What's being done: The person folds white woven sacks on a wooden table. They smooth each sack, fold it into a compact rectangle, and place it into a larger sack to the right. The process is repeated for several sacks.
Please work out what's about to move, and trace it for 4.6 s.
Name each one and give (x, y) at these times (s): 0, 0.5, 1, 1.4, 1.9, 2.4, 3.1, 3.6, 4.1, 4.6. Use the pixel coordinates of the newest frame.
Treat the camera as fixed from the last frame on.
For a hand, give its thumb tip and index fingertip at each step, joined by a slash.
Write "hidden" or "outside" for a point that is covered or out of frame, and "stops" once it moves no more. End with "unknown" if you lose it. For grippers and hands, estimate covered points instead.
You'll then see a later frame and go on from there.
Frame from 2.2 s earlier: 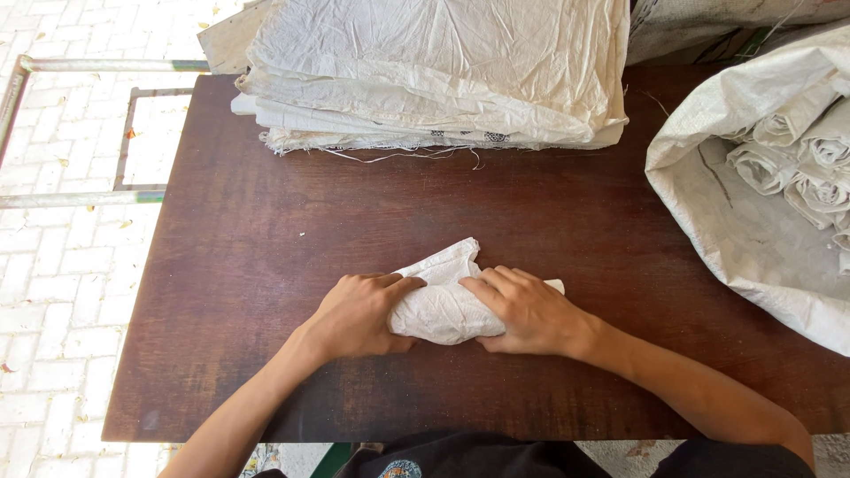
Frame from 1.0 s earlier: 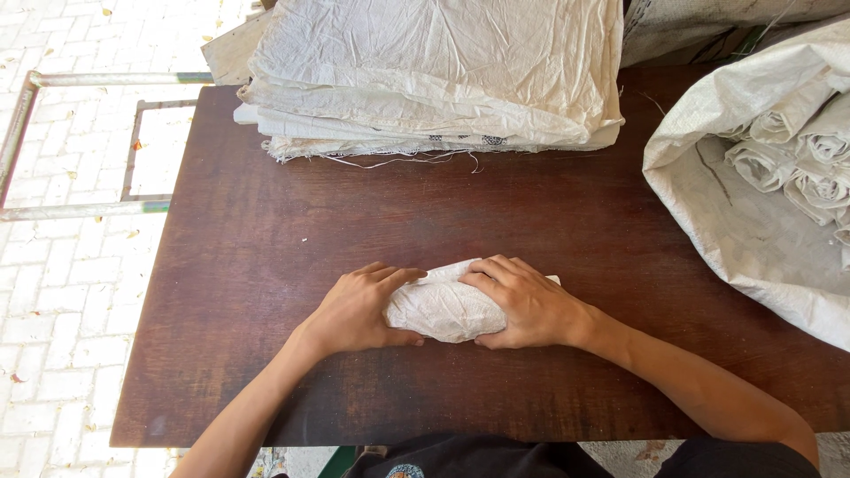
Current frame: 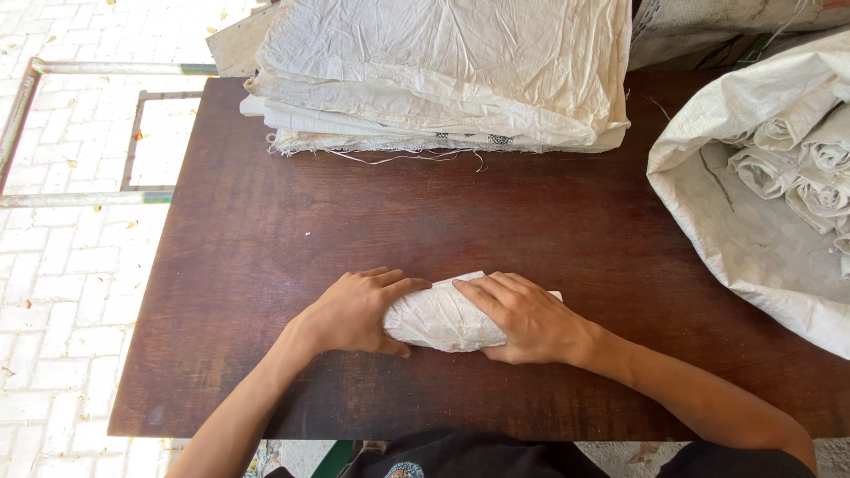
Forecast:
rolled white woven sack: (445, 317) (444, 319) (445, 320) (446, 321) (448, 320) (447, 321) (459, 310) (471, 296) (491, 292) (501, 287)
left hand: (405, 357)/(426, 284) (402, 351)/(423, 284) (396, 345)/(422, 284) (399, 344)/(421, 283) (407, 348)/(419, 286) (402, 350)/(419, 288) (407, 321)/(440, 272) (431, 270)/(466, 251) (464, 257)/(491, 250) (481, 256)/(503, 254)
right hand: (486, 355)/(458, 282) (486, 355)/(462, 284) (485, 354)/(461, 287) (485, 356)/(460, 288) (485, 354)/(460, 290) (485, 349)/(460, 289) (491, 345)/(472, 284) (493, 340)/(492, 273) (506, 358)/(520, 259) (530, 351)/(530, 273)

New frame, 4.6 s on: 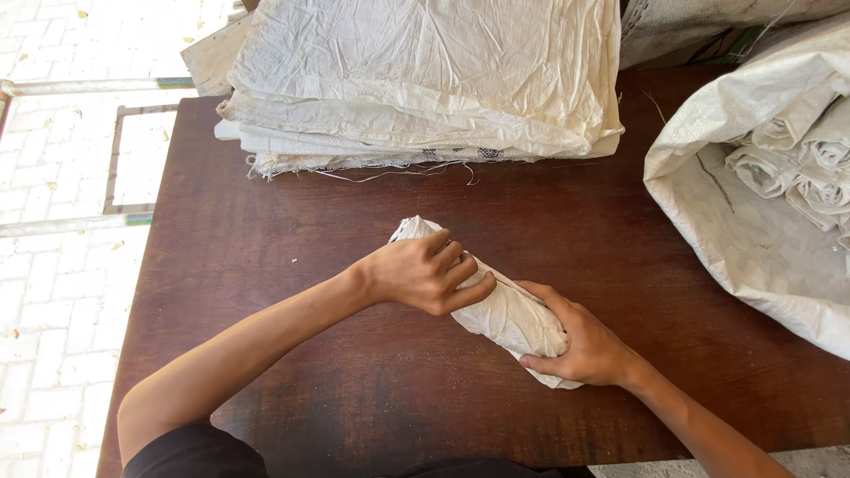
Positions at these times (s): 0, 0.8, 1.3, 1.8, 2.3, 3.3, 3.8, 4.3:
rolled white woven sack: (489, 303) (675, 326) (799, 365) outside outside hidden hidden hidden
large open white sack: (766, 185) (766, 185) (766, 185) outside outside (840, 225) (825, 193) (825, 193)
left hand: (467, 273)/(489, 271) (647, 245)/(702, 251) (750, 278)/(838, 168) (731, 292)/(742, 297) (739, 291)/(759, 286) outside (723, 187)/(849, 166) (413, 155)/(402, 77)
right hand: (522, 367)/(519, 285) (687, 377)/(704, 319) (810, 418)/outside outside outside (837, 151)/outside (776, 213)/(819, 204) (529, 144)/(534, 102)

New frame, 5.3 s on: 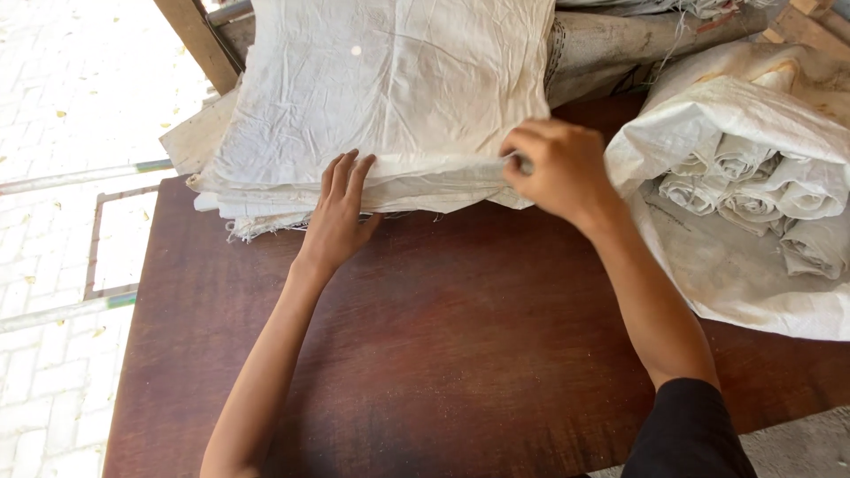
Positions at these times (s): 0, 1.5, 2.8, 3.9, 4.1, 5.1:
flat white woven sack: (392, 73) (418, 190) (385, 107) (402, 238) (397, 244) (438, 309)
left hand: (376, 216)/(370, 156) (318, 220)/(328, 193) (291, 165)/(261, 166) (306, 174)/(262, 151) (309, 174)/(259, 147) (420, 303)/(411, 252)
right hand: (508, 163)/(504, 161) (550, 203)/(515, 187) (513, 132)/(531, 104) (487, 334)/(480, 323) (480, 343)/(479, 336) (424, 312)/(410, 259)

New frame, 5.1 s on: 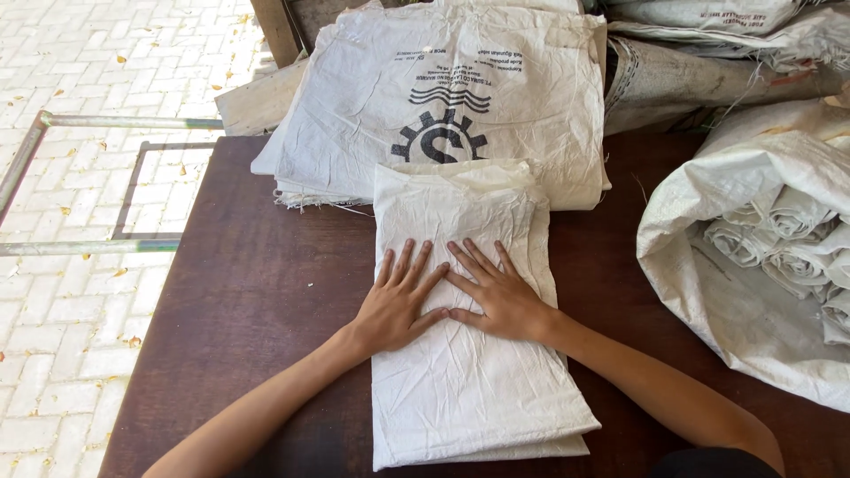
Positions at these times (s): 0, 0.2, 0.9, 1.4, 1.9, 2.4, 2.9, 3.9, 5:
flat white woven sack: (467, 316) (468, 319) (471, 323) (469, 317) (464, 295) (463, 300) (462, 295) (466, 304) (458, 305)
left hand: (447, 309)/(445, 259) (447, 317)/(443, 264) (458, 389)/(438, 342) (450, 476)/(478, 424) (445, 418)/(455, 398) (415, 464)/(446, 425) (391, 426)/(441, 399) (410, 421)/(407, 425) (436, 442)/(426, 426)
right hand: (449, 318)/(442, 266) (456, 324)/(448, 280) (464, 331)/(458, 288) (465, 331)/(460, 293) (490, 451)/(491, 410) (492, 445)/(491, 418) (507, 439)/(493, 407) (503, 443)/(508, 436) (489, 440)/(488, 422)

